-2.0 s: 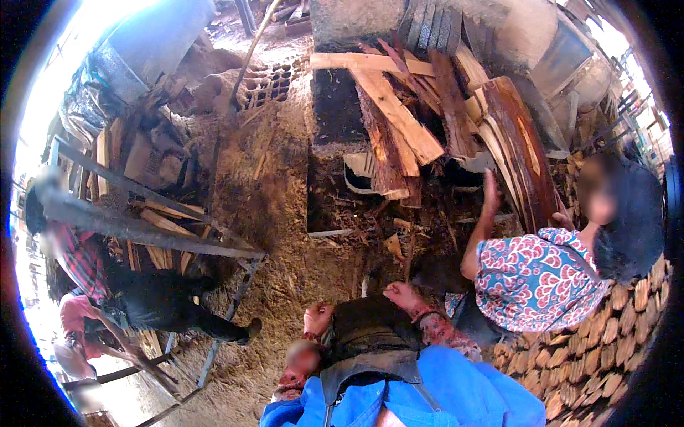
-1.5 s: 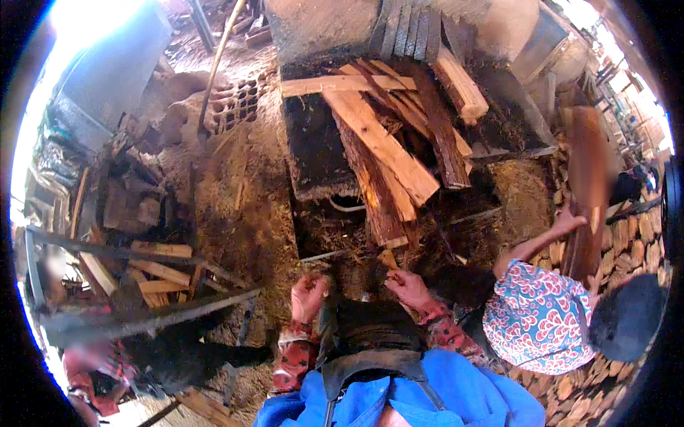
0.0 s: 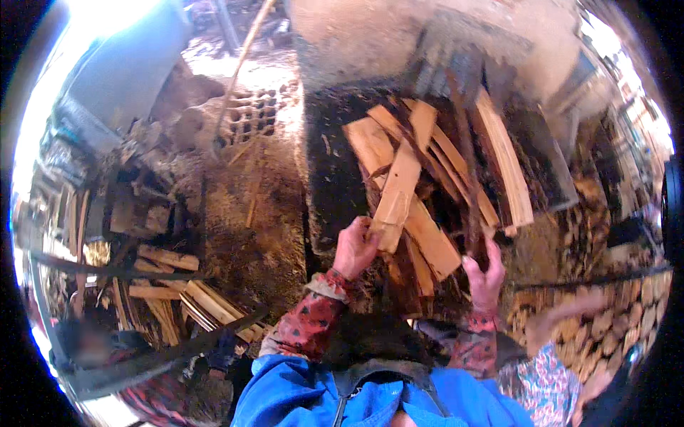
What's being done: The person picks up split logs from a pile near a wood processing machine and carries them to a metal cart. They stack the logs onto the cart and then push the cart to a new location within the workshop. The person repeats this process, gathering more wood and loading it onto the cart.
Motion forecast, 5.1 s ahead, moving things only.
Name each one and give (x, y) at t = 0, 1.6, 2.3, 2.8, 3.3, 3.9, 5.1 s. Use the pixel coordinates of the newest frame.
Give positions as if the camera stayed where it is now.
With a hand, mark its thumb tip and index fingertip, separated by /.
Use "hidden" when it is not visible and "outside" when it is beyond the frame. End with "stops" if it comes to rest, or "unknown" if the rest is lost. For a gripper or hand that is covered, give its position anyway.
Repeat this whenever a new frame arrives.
bundle of split wood slabs: (415, 197) (413, 203) (404, 216) (400, 215) (403, 213) (386, 236) (382, 228)
left hand: (381, 229)/(374, 222) (398, 238)/(389, 239) (357, 249)/(366, 252) (368, 237)/(370, 234) (370, 236)/(366, 230) (351, 269)/(345, 262) (350, 250)/(359, 238)
right hand: (468, 259)/(485, 235) (457, 186)/(472, 174) (434, 245)/(447, 222) (450, 198)/(460, 182) (445, 230)/(455, 230) (428, 254)/(431, 245) (469, 203)/(462, 191)

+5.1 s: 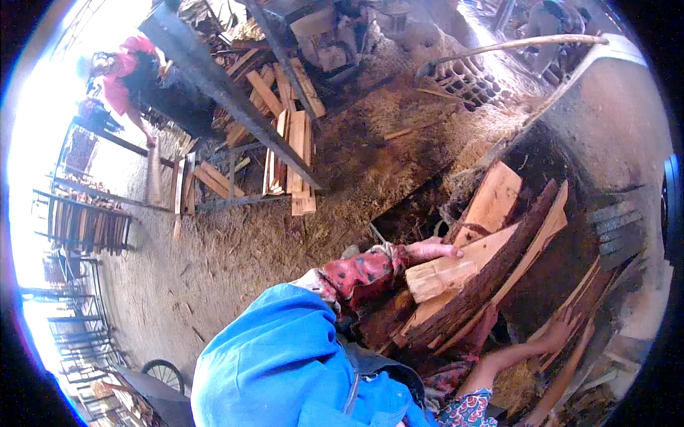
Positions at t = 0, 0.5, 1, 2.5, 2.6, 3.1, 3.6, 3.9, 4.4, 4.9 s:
bundle of split wood slabs: (486, 267) (484, 267) (465, 235) hidden hidden outside outside outside outside outside
left hand: (461, 254)/(465, 252) (441, 256)/(450, 256) (395, 249)/(420, 230) unknown
right hand: (537, 323)/(539, 311) (492, 315)/(493, 307) (483, 304)/(494, 282) unknown

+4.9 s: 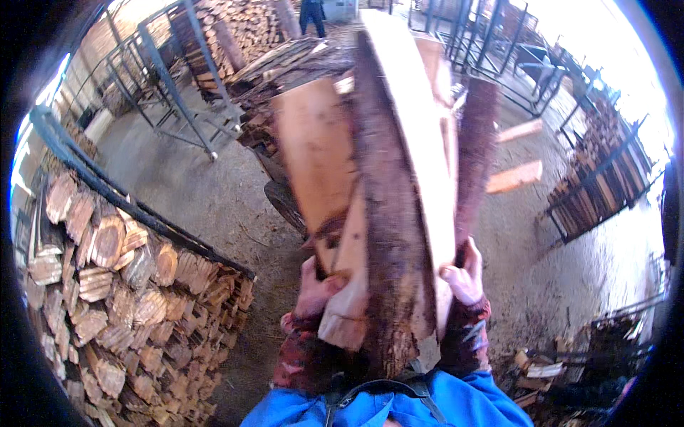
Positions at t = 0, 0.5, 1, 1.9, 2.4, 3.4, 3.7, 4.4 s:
bundle of split wood slabs: (390, 192) (450, 151) (351, 126) (417, 126) (417, 123) (419, 118) stops
left hand: (342, 276)/(324, 251) (377, 148)/(388, 141) (281, 155)/(287, 159) (407, 112)/(391, 90) (408, 111)/(395, 88) (401, 171)/(409, 151) (387, 165)/(396, 145) (385, 159)/(385, 142)
right hand: (437, 271)/(458, 229) (479, 190)/(493, 179) (375, 133)/(397, 121) (426, 163)/(437, 137) (426, 165)/(438, 137) (428, 159)/(441, 139) (428, 163)/(440, 139) (419, 163)/(435, 138)

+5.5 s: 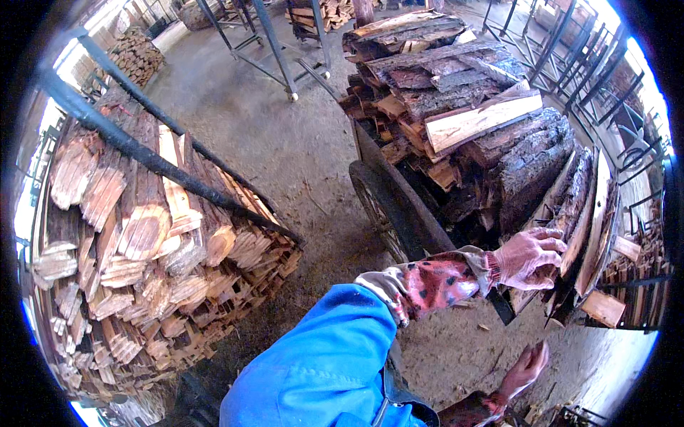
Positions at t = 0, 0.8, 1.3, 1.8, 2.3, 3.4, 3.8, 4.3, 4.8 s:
left hand: (548, 286)/(556, 265) (548, 280)/(559, 261) (464, 365)/(467, 359) (439, 365)/(436, 357) (400, 337)/(395, 330) (337, 276)/(330, 278) (341, 263)/(336, 269) (333, 221)/(327, 224) (313, 181)/(307, 187)
right hand: (530, 350)/(544, 342) (423, 384)/(429, 383) (405, 410)/(406, 408) (400, 412)/(400, 411) (420, 401)/(424, 398) (428, 275)/(432, 265) (449, 202)/(448, 187) (467, 105)/(478, 96) (478, 112)/(487, 108)

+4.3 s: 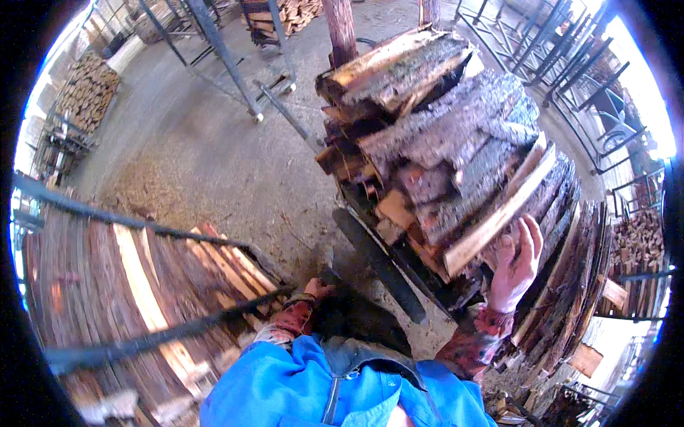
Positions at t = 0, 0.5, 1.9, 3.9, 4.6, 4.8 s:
left hand: (333, 287)/(327, 287) (306, 244)/(301, 250) (294, 185)/(291, 189) (272, 113)/(274, 108) (281, 120)/(284, 115) (279, 121)/(283, 117)
right hand: (509, 236)/(522, 219) (506, 205)/(515, 195) (513, 233)/(526, 227) (439, 141)/(483, 157) stops

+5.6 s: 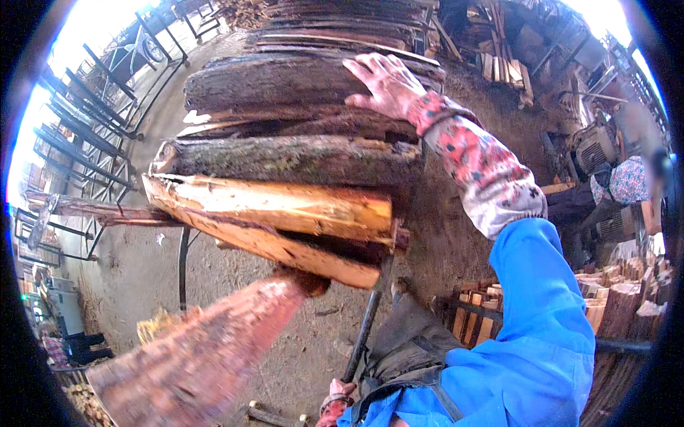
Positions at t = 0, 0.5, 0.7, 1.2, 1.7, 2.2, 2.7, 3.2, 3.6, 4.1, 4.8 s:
two-wheeled metal cart loaded with wood: (305, 117) (303, 130) (307, 119) (315, 110) (320, 101) (283, 89) (283, 89) (283, 89) (283, 89) (283, 89) hidden
left hand: (353, 386)/(346, 383) (353, 371)/(344, 369) (351, 364)/(344, 364) (352, 352)/(347, 353) (351, 354)/(344, 352) (347, 341)/(342, 340) (380, 293)/(373, 293) (407, 237)/(399, 237) (438, 150)/(433, 154) (486, 138)/(483, 141) (509, 118)/(503, 117)
right hand: (352, 101)/(350, 61) (424, 101)/(436, 62) (476, 166)/(489, 140) (443, 282)/(449, 273) (443, 314)/(450, 312) (456, 305)/(459, 310) (485, 287)/(482, 293) (509, 253)/(506, 259) (527, 223)/(524, 228) (548, 200)/(546, 205) (568, 174)/(565, 180)

